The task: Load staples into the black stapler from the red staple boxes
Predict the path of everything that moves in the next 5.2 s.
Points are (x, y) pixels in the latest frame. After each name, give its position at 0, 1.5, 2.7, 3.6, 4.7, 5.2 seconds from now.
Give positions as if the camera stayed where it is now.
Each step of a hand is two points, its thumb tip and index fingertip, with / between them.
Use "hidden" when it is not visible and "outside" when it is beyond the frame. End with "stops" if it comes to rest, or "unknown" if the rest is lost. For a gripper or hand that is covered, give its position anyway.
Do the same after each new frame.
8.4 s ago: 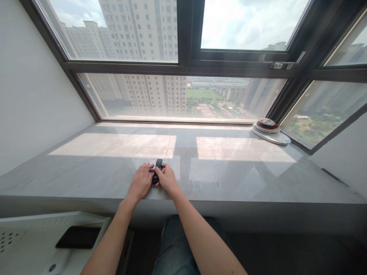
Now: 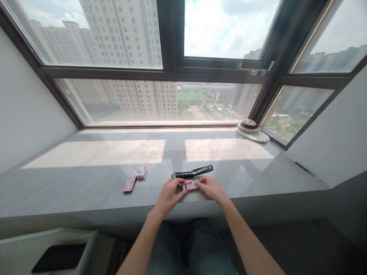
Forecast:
red staple box: (191, 186) (193, 187) (178, 189) stops
red staple box: (130, 185) (130, 185) (130, 185) (130, 185) (130, 185) (148, 192)
left hand: (186, 191)/(187, 183) (188, 189)/(188, 183) (180, 185)/(178, 180) (178, 184)/(178, 178) (162, 183)/(159, 173) (151, 199)/(148, 184)
right hand: (197, 182)/(200, 187) (201, 188)/(199, 181) (191, 179)/(192, 182) (191, 176)/(190, 173) (191, 177)/(191, 174) (191, 178)/(191, 176)

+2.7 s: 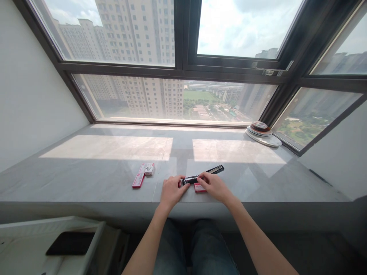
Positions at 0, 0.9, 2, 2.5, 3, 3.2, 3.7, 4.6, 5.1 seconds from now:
red staple box: (138, 180) (138, 180) (138, 180) (157, 189) (193, 186) stops
red staple box: (142, 169) (142, 169) (142, 169) (142, 169) (142, 169) (142, 169) (146, 178) (192, 184) (191, 183)
left hand: (189, 185)/(187, 179) (186, 184)/(186, 178) (172, 181)/(169, 171) (160, 197)/(157, 181) (197, 195)/(196, 179) (167, 170)/(170, 164) (147, 185)/(144, 179) (195, 195)/(195, 177) (155, 166)/(151, 166)
right hand: (201, 180)/(201, 183) (200, 176)/(200, 173) (201, 177)/(200, 175) (200, 178)/(199, 177) (200, 178)/(199, 177) (201, 178)/(199, 177) (201, 178)/(199, 178) (200, 179)/(198, 179) (214, 186)/(209, 184)

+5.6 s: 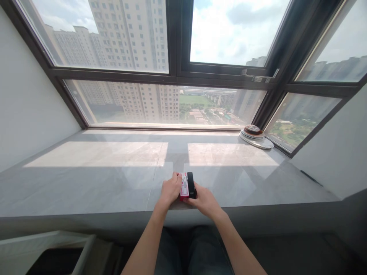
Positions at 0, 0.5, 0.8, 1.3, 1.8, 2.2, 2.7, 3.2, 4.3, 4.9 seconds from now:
black stapler: (191, 185) (219, 178) (242, 175) stops
red staple box: (184, 198) (216, 190) (239, 186) stops
red staple box: (184, 195) (215, 187) (239, 183) stops
red staple box: (184, 189) (214, 183) (238, 178) stops
small white box: (182, 177) (210, 173) (233, 169) stops
left hand: (180, 176)/(181, 178) (210, 171)/(205, 172) (234, 167)/(227, 167) (215, 170)/(210, 167) (176, 185)/(176, 174) stops
right hand: (186, 200)/(188, 184) (217, 193)/(215, 186) (240, 188)/(239, 183) (246, 182)/(250, 171) (198, 184)/(200, 172) unknown

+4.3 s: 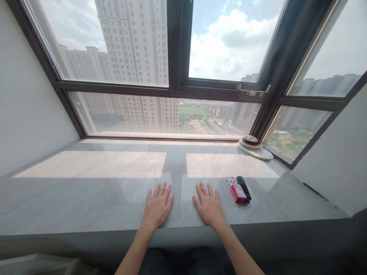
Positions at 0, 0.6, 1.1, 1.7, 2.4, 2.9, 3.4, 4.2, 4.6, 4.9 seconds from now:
black stapler: (244, 188) (244, 188) (244, 188) (182, 190) (200, 195) (199, 194) (203, 194) (193, 195) stops
red staple box: (240, 199) (240, 199) (240, 199) (240, 199) (240, 199) (240, 199) (174, 200) (187, 207) stops
red staple box: (239, 196) (239, 196) (239, 196) (198, 193) (150, 190) stops
red staple box: (239, 191) (239, 191) (239, 191) (175, 194) (149, 186) (138, 202) (135, 206) stops
small white box: (232, 182) (232, 182) (232, 182) (175, 183) stops
right hand: (196, 197)/(197, 185) (197, 197)/(197, 186) (245, 180)/(243, 185) (186, 186)/(184, 191) (202, 190)/(199, 194) (198, 191)/(199, 193) (203, 196)/(202, 188) (210, 180)/(205, 180) (206, 199)/(205, 206) (193, 204)/(195, 211)

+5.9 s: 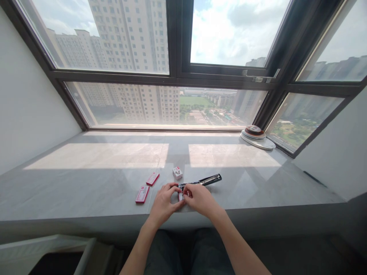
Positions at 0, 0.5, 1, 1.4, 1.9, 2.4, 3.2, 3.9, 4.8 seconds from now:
black stapler: (198, 183) (198, 183) (194, 183) (185, 183) (186, 183) (194, 186) (166, 188) (147, 182) (148, 182)
red staple box: (183, 196) (190, 195) (190, 196) (190, 195) (150, 192) (169, 187) hidden hidden (139, 189)
red staple box: (153, 178) (153, 178) (153, 178) (153, 178) (153, 178) (164, 176) hidden hidden (136, 177)
small white box: (178, 173) (178, 173) (178, 173) (178, 173) (178, 173) (178, 173) (159, 179) (142, 176) (142, 175)
left hand: (183, 200)/(183, 193) (182, 193)/(181, 198) (188, 193)/(187, 191) (194, 197)/(189, 193) (155, 192)/(150, 195) (173, 186)/(168, 173) (161, 190)/(163, 178) (140, 182)/(142, 174) (187, 192)/(185, 180)
right hand: (186, 195)/(185, 196) (200, 193)/(201, 198) (202, 178)/(204, 176) (183, 185)/(188, 181) (184, 184)/(189, 181) (190, 180)/(194, 184) (166, 186)/(163, 182) (150, 179)/(149, 175) (194, 188)/(196, 176)

